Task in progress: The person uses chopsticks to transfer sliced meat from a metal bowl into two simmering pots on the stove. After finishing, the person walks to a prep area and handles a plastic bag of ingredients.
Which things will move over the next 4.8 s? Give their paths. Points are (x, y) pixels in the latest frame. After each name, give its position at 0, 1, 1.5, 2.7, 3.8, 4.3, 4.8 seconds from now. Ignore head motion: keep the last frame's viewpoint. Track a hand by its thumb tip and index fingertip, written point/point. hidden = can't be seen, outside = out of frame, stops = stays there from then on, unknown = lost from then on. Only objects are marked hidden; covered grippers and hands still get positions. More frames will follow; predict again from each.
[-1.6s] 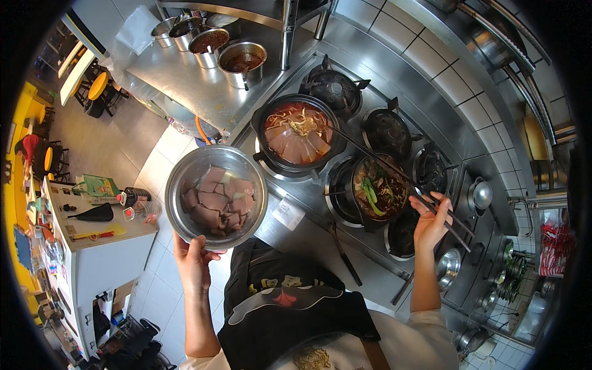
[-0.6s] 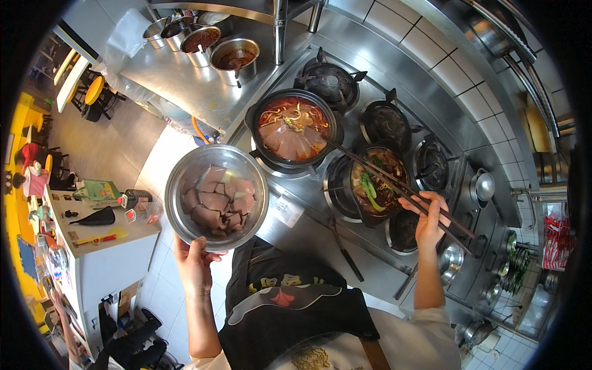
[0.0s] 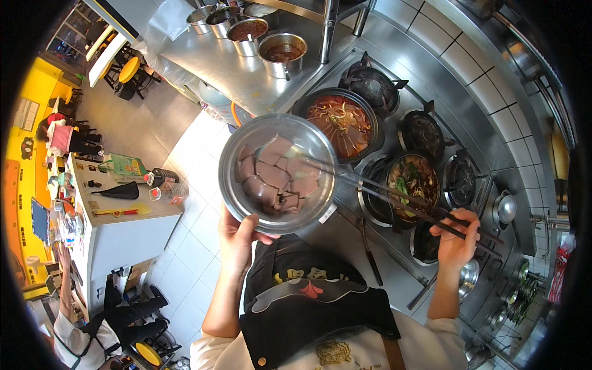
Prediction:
metal bowl of sliced meat: (278, 174) (300, 173) (291, 172) (265, 179) (298, 177) (309, 183) (312, 195)
pair of long dark chopsticks: (403, 202) (402, 204) (447, 185) (436, 169) (387, 180) (392, 187) (412, 181)
left hand: (252, 218)/(243, 192) (270, 216)/(261, 183) (264, 208)/(256, 179) (243, 215)/(237, 193) (269, 221)/(258, 189) (274, 225)/(263, 186) (270, 232)/(260, 182)
right hand: (480, 223)/(459, 211) (467, 216)/(450, 210) (498, 207)/(483, 197) (478, 179)/(461, 174) (458, 197)/(439, 192) (477, 196)/(456, 190) (501, 168)/(478, 167)

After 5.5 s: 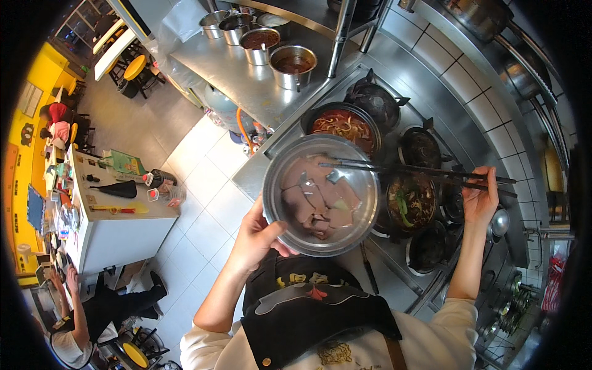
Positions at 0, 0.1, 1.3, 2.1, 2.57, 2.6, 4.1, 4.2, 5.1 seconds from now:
metal bowl of sliced meat: (321, 195) (313, 192) (284, 193) (310, 190) (316, 194) (315, 194) (282, 189) stops
pair of long dark chopsticks: (417, 174) (430, 168) (430, 183) (408, 197) (409, 196) (408, 196) (431, 161) (434, 164) (439, 185)
pinkish-brown meat slice: (319, 166) (336, 151) (364, 147) hidden hidden hidden hidden hidden hidden
pinkish-brown meat slice: hidden hidden hidden (300, 164) (299, 169) (301, 168) (369, 119) (372, 123) (366, 138)
left hand: (281, 226)/(276, 187) (277, 222)/(272, 189) (254, 226)/(251, 198) (276, 228)/(271, 194) (280, 229)/(270, 190) (279, 230)/(270, 190) (254, 224)/(247, 199) stops
right hand: (497, 170)/(481, 168) (503, 176)/(489, 172) (466, 192)/(451, 186) (472, 206)/(455, 201) (478, 201)/(460, 196) (480, 202)/(462, 197) (475, 177)/(461, 176) (472, 175)/(459, 174) (487, 194)/(472, 190)

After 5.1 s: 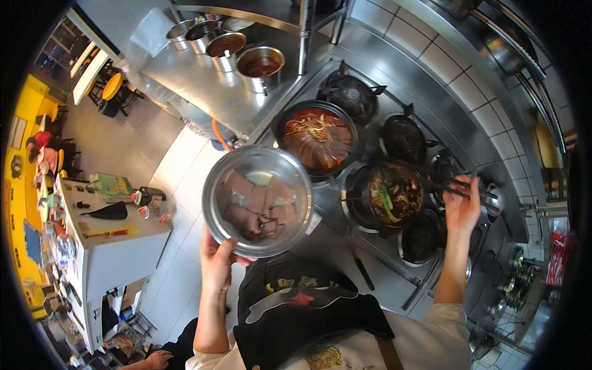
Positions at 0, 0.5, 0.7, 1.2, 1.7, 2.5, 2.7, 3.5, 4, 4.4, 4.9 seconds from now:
metal bowl of sliced meat: (257, 201) (260, 192) (257, 188) (250, 177) (256, 173) (257, 164) (258, 169) (234, 185) (237, 184) stops
pair of long dark chopsticks: (424, 176) (402, 219) (402, 229) (378, 236) (385, 230) (380, 220) (391, 207) (412, 180) (413, 180) (413, 189) (408, 187)
pinkish-brown meat slice: hidden hidden (283, 192) (284, 159) (285, 163) (293, 146) (304, 128) (343, 123) (347, 119) (339, 134) (339, 134)
left hand: (232, 241)/(225, 216) (242, 239)/(226, 212) (245, 235)/(229, 211) (243, 227)/(228, 207) (248, 219)/(234, 199) (251, 213)/(234, 192) (251, 213)/(234, 193) (229, 226)/(218, 212) stops
right hand: (477, 180)/(460, 177) (462, 217)/(442, 213) (458, 249)/(444, 235) (427, 292)/(425, 271) (443, 281)/(438, 262) (439, 277)/(435, 253) (452, 269)/(446, 248) (443, 197)/(432, 187) (445, 197)/(435, 186) (436, 200)/(427, 191) (451, 205)/(438, 197)

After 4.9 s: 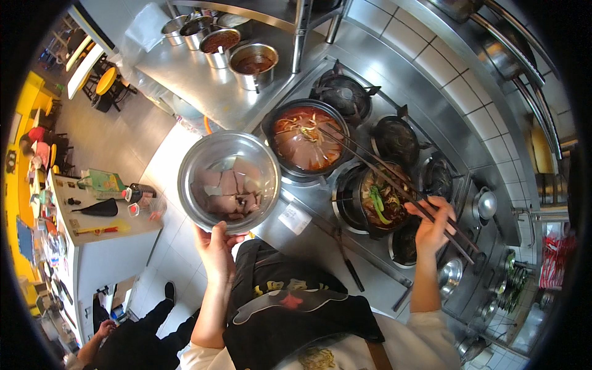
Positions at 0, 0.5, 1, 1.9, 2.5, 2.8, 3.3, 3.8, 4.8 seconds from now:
metal bowl of sliced meat: (229, 182) (248, 179) (253, 178) (241, 185) (239, 183) (236, 182) (247, 183) (255, 181) (241, 184)
pair of long dark chopsticks: (401, 189) (370, 214) (376, 218) (412, 139) (399, 151) (400, 149) (397, 171) (361, 201) (404, 151)
pinkish-brown meat slice: hidden hidden (246, 224) (331, 106) (330, 131) (329, 127) hidden hidden hidden
pinkish-brown meat slice: hidden hidden hidden (260, 209) (256, 208) (253, 207) (269, 206) (275, 209) (314, 109)
left hand: (221, 223)/(210, 209) (236, 229)/(224, 211) (240, 229)/(227, 209) (228, 229)/(216, 209) (224, 226)/(214, 206) (221, 226)/(211, 206) (230, 228)/(219, 208) (239, 232)/(222, 204) (229, 228)/(217, 206)
right hand: (444, 209)/(430, 200) (451, 220)/(427, 217) (450, 206)/(429, 207) (460, 150)/(446, 149) (444, 154)/(429, 155) (447, 155)/(433, 155) (467, 171)/(449, 167) (441, 183)/(422, 187) (474, 177)/(458, 168)

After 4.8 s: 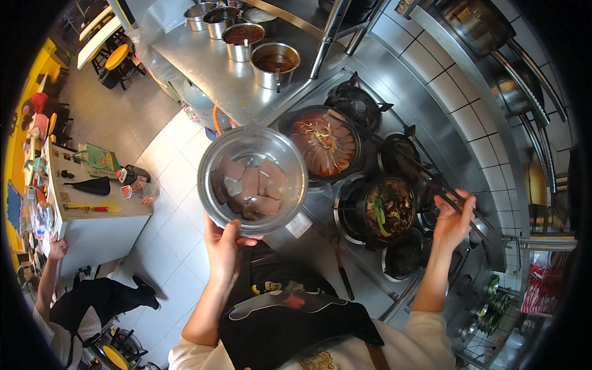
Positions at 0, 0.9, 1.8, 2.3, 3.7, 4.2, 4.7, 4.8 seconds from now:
metal bowl of sliced meat: (253, 180) (241, 180) (274, 187) (287, 197) (257, 187) (248, 188) (249, 188) (256, 187)
pair of long dark chopsticks: (412, 169) (403, 169) (383, 212) (382, 199) (398, 132) (394, 138) (400, 147) (398, 147)
pinkish-brown meat slice: (337, 117) (340, 130) (334, 130) (334, 130) hidden hidden hidden hidden
pinkish-brown meat slice: hidden hidden (284, 216) (285, 230) (326, 114) (337, 126) (333, 124) hidden
left hand: (235, 223)/(224, 199) (225, 223)/(215, 202) (248, 234)/(234, 201) (255, 240)/(236, 198) (232, 227)/(223, 199) (225, 227)/(215, 201) (226, 227)/(217, 201) (230, 227)/(221, 201)
right hand: (474, 201)/(460, 191) (445, 182)/(430, 178) (461, 208)/(440, 207) (451, 170)/(434, 177) (452, 135)/(439, 137) (439, 138)/(426, 141) (444, 146)/(432, 148) (454, 150)/(443, 151)

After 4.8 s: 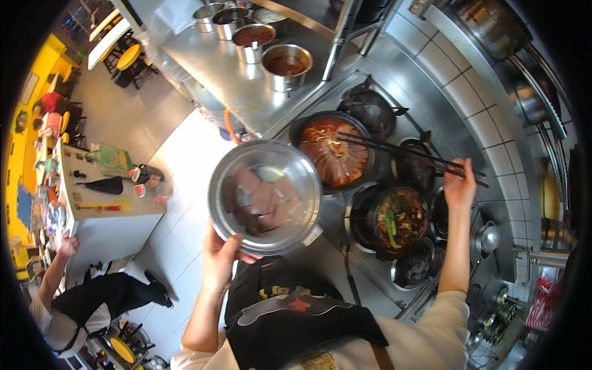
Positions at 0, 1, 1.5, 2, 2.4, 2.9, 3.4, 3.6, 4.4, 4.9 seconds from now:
metal bowl of sliced meat: (265, 197) (284, 203) (282, 200) (266, 203) (266, 200) (268, 200) (264, 202) (265, 201) (296, 222) (287, 216)
pair of long dark chopsticks: (413, 155) (375, 199) (400, 182) (408, 130) (410, 132) (416, 144) (416, 141) (413, 146) (394, 184) (409, 182)
pinkish-brown meat slice: hidden (268, 192) (290, 185) (334, 118) (337, 119) (338, 130) stops
pinkish-brown meat slice: hidden hidden (264, 178) (249, 185) (249, 182) (250, 182) (246, 184) (246, 184) (287, 197) (298, 170)
left hand: (238, 237)/(229, 210) (251, 248)/(241, 210) (251, 241)/(240, 205) (242, 241)/(232, 213) (242, 237)/(233, 210) (243, 238)/(233, 210) (240, 241)/(230, 213) (239, 240)/(231, 214) (256, 254)/(249, 215) (251, 250)/(248, 218)
right hand: (470, 160)/(458, 161) (454, 187)/(433, 189) (483, 180)/(465, 178) (461, 130)/(448, 131) (456, 128)/(443, 130) (462, 136)/(449, 139) (460, 138)/(447, 139) (464, 144)/(451, 146) (473, 170)/(453, 168) (486, 187)/(467, 181)

